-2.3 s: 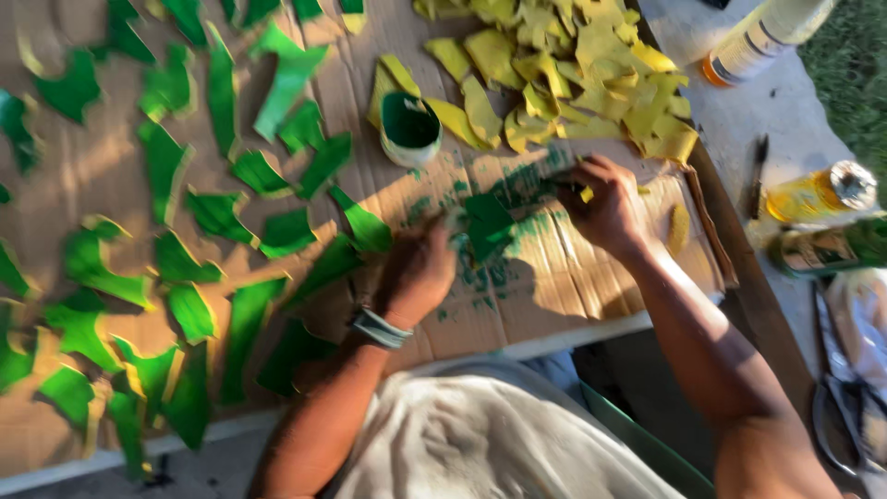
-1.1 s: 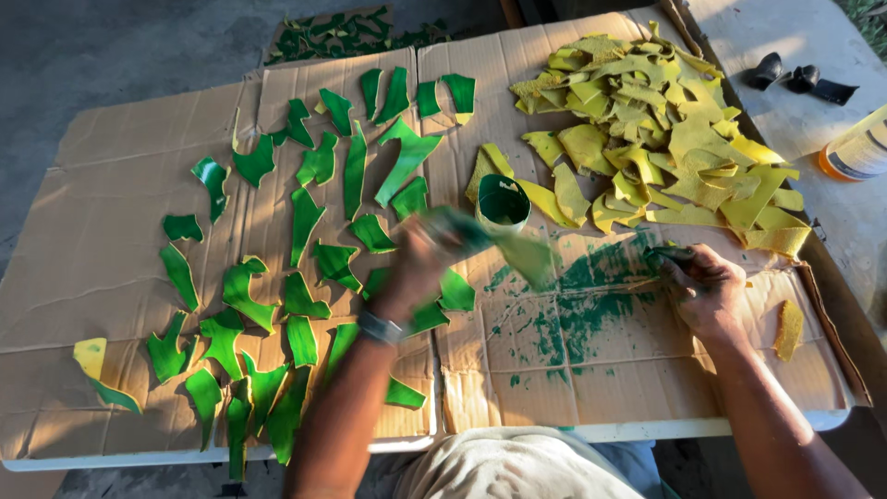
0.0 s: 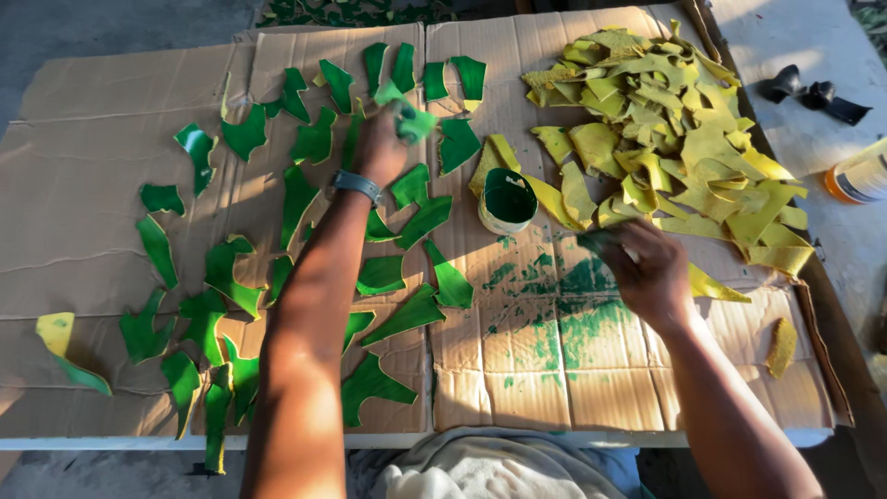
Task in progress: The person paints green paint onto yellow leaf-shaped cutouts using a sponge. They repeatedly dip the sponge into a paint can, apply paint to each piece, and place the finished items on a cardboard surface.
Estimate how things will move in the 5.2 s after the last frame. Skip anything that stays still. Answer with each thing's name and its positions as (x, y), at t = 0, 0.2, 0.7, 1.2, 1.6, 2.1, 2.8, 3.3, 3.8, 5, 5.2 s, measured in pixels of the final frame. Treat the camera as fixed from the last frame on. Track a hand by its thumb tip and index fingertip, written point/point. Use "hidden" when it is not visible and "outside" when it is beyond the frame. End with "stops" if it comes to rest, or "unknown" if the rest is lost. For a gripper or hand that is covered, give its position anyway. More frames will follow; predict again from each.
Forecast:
paint-soaked sponge: (596, 241) (529, 188) (528, 183) (504, 183) (547, 169) (580, 302) (523, 357) (531, 351) (553, 326) (574, 278) (576, 256)
large hooked green cutout: (412, 122) (400, 118) (571, 289) (552, 282) (549, 280) (552, 294) (564, 293) (560, 297) (560, 290) (549, 296) (551, 290)
left hand: (403, 134)/(407, 105) (389, 169)/(399, 134) (533, 321)/(552, 303) (518, 319)/(534, 297) (503, 320)/(523, 305) (506, 304)/(516, 300) (502, 336)/(515, 303) (499, 333)/(528, 296) (495, 339)/(517, 306) (482, 337)/(480, 324) (483, 336)/(490, 318)
right hand: (600, 248)/(592, 236) (533, 195)/(529, 188) (531, 188)/(533, 178) (512, 180)/(512, 180) (552, 177)/(545, 162) (575, 307)/(577, 298) (531, 375)/(522, 364) (546, 349)/(543, 336) (534, 338)/(536, 333) (568, 279)/(569, 274) (562, 269)/(563, 265)

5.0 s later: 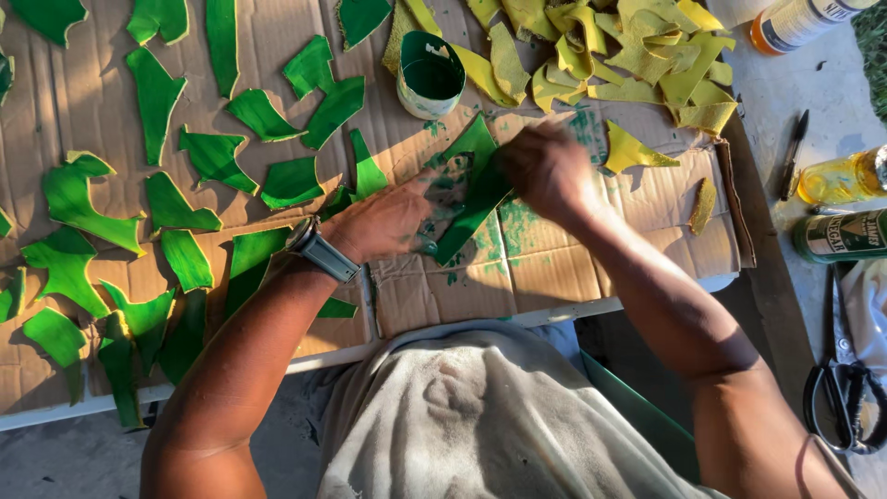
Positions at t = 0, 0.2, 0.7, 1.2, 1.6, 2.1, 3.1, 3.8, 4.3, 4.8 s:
paint-soaked sponge: (504, 159) (505, 135) (458, 140) (489, 125) (507, 113) (517, 127) (478, 184) (574, 125) (599, 140) (603, 138)
large hooked green cutout: (480, 183) (480, 177) (468, 209) (480, 186) (483, 176) (485, 180) (470, 165) (483, 172) (493, 171) (502, 164)
left hand: (411, 236)/(408, 223) (413, 235)/(418, 215) (414, 235)/(425, 216) (413, 234)/(421, 217) (412, 237)/(417, 219) (418, 239)/(425, 216) (403, 223)/(432, 182) (404, 230)/(422, 204) (426, 154)/(421, 128) (441, 161)/(442, 155)
right hand: (498, 162)/(498, 156) (491, 151)/(492, 147) (454, 145)/(451, 140) (479, 125)/(478, 128) (492, 131)/(491, 126) (496, 137)/(496, 133) (483, 195)/(478, 189) (571, 124)/(569, 117) (598, 148)/(596, 133) (601, 145)/(600, 129)

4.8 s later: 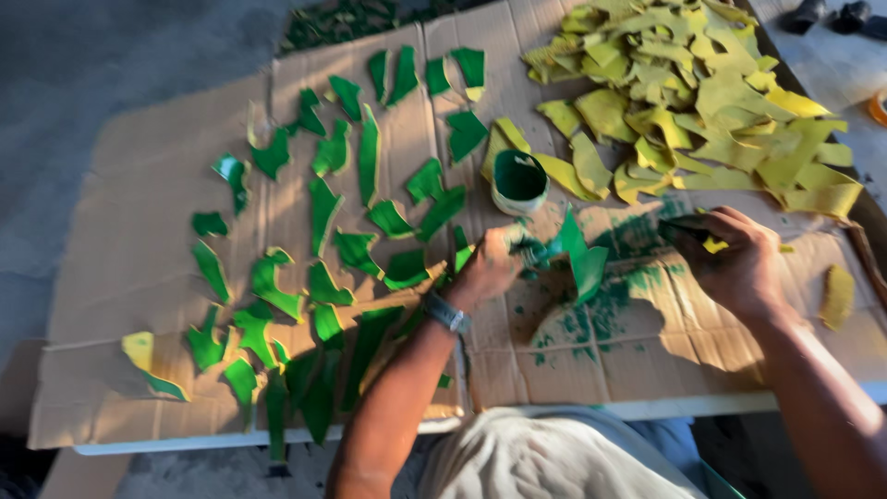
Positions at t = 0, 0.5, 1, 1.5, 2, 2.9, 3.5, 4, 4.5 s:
paint-soaked sponge: (683, 231) (692, 220) (677, 216) (673, 213) (672, 216) (573, 169) (525, 149) (582, 265) (592, 180)
large hooked green cutout: (578, 255) (402, 139) (407, 107) (406, 103) (402, 110) (414, 142) stops
long narrow green cutout: (369, 155) (369, 155) (369, 155) (369, 155) (369, 155) (356, 135) (415, 187) (567, 263) (560, 231)
left hand: (531, 254)/(533, 250) (362, 138)/(365, 134) (372, 111)/(375, 109) (364, 104)/(366, 104) (355, 159)/(358, 146) (362, 159)/(356, 155) (427, 217)/(425, 202) (555, 328)/(561, 295) (557, 298)/(562, 255)
right hand: (682, 238)/(678, 223) (691, 220)/(693, 218) (675, 221)/(678, 214) (672, 219)/(675, 212) (669, 221)/(672, 217) (573, 178)/(576, 165) (520, 156)/(523, 145) (589, 270)/(581, 264) (588, 188)/(589, 180)

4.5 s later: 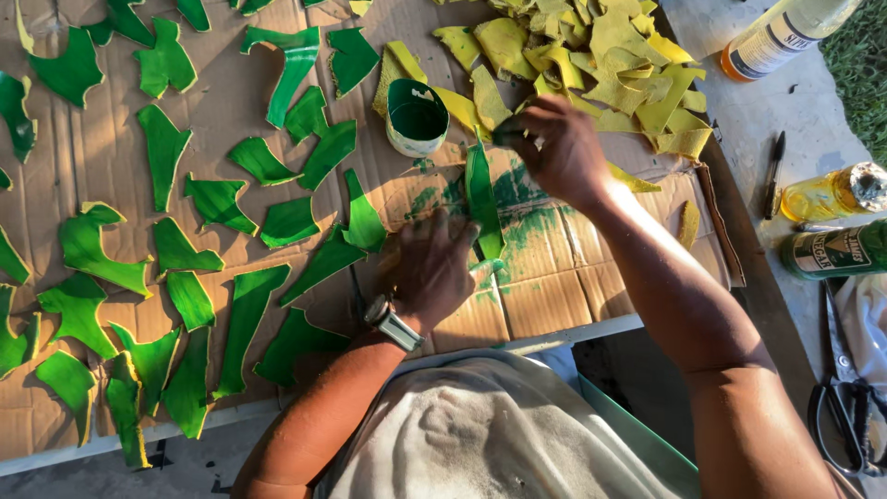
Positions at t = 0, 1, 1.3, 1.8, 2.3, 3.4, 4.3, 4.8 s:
paint-soaked sponge: (510, 136) (580, 232) (584, 229) (516, 262) (488, 143) (500, 268) (517, 271) (515, 115)
long narrow green cutout: (482, 198) (500, 207) (487, 212) (491, 210) (493, 216) (487, 205) stops
left hand: (476, 269)/(479, 222) (494, 269)/(475, 214) (479, 304)/(488, 307) (469, 245)/(481, 200) (486, 264)/(463, 196) (456, 254)/(475, 212) (462, 253)/(469, 204) (479, 278)/(452, 219)
right hand: (506, 146)/(507, 137) (585, 239)/(578, 223) (589, 232)/(588, 213) (521, 271)/(515, 262) (482, 138)/(477, 136) (509, 268)/(503, 259) (527, 278)/(521, 271) (516, 121)/(512, 112)

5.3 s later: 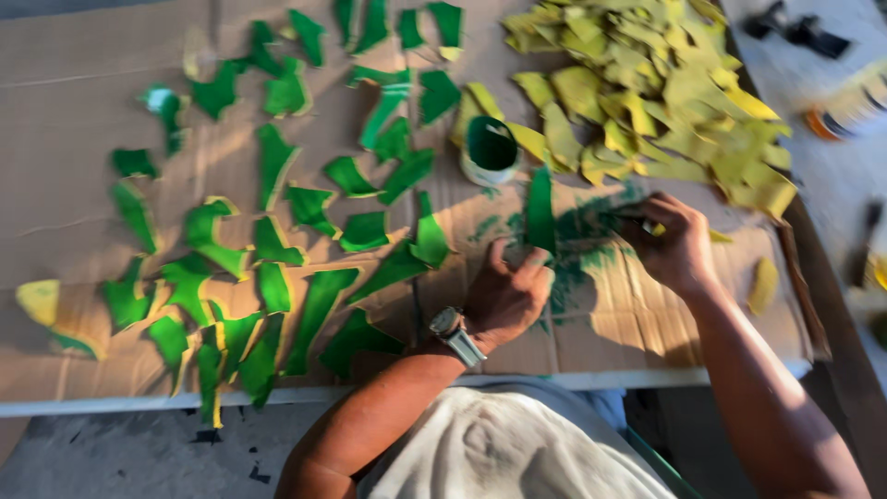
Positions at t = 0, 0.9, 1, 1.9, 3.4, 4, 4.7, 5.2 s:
paint-soaked sponge: (628, 223) (637, 214) (629, 210) (528, 136) (543, 245) (575, 228) (579, 233) (564, 289)
long narrow green cutout: (539, 211) (360, 111) stops
small lobed green cutout: (286, 89) (286, 89) (286, 89) (280, 69) (550, 216) (547, 228) (562, 239) (563, 234)
left hand: (545, 281)/(540, 282) (314, 121)/(304, 104) (327, 139)/(323, 130) (272, 107)/(267, 88) (500, 269)/(518, 246) (510, 256)/(519, 231) (517, 245)/(529, 231) (524, 266)/(523, 242)
right hand: (620, 227)/(621, 215) (644, 214)/(640, 206) (631, 211)/(629, 201) (531, 141)/(536, 127) (553, 258)/(550, 249) (582, 235)/(573, 226) (584, 249)/(582, 241) (566, 293)/(560, 285)

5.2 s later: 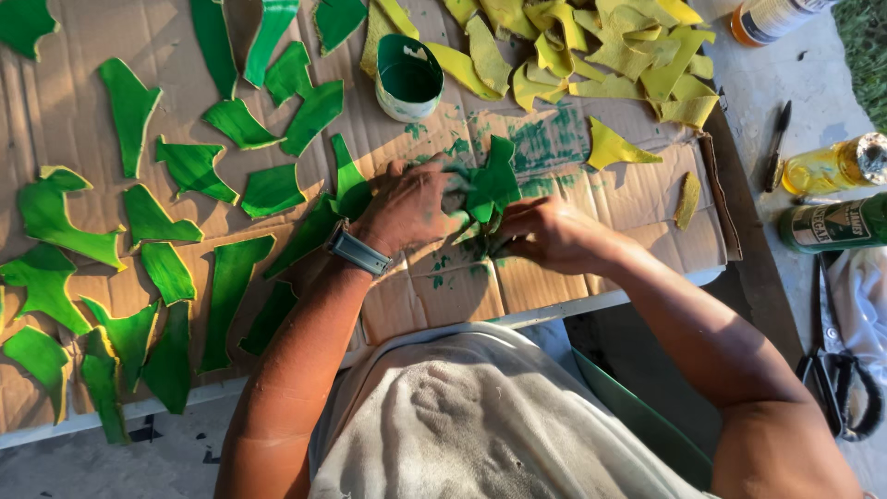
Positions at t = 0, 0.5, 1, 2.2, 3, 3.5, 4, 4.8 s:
paint-soaked sponge: (496, 243) (476, 179) (492, 186) (474, 194) (530, 149) (507, 118) (465, 148) (535, 211)
small lobed green cutout: (492, 180) (473, 189) (485, 188) (482, 183) (494, 188) (495, 183) (484, 193) (491, 182)
left hand: (453, 221)/(449, 194) (437, 199)/(448, 153) (442, 217)/(449, 176) (428, 223)/(448, 171) (457, 217)/(464, 164) (448, 214)/(461, 163) (473, 211)/(452, 147) (453, 225)/(453, 172)
right hand: (498, 248)/(492, 239) (481, 189)/(480, 181) (495, 189)/(487, 180) (484, 198)/(480, 189) (538, 154)/(532, 146) (503, 130)/(501, 121) (477, 150)/(465, 142) (537, 221)/(537, 209)

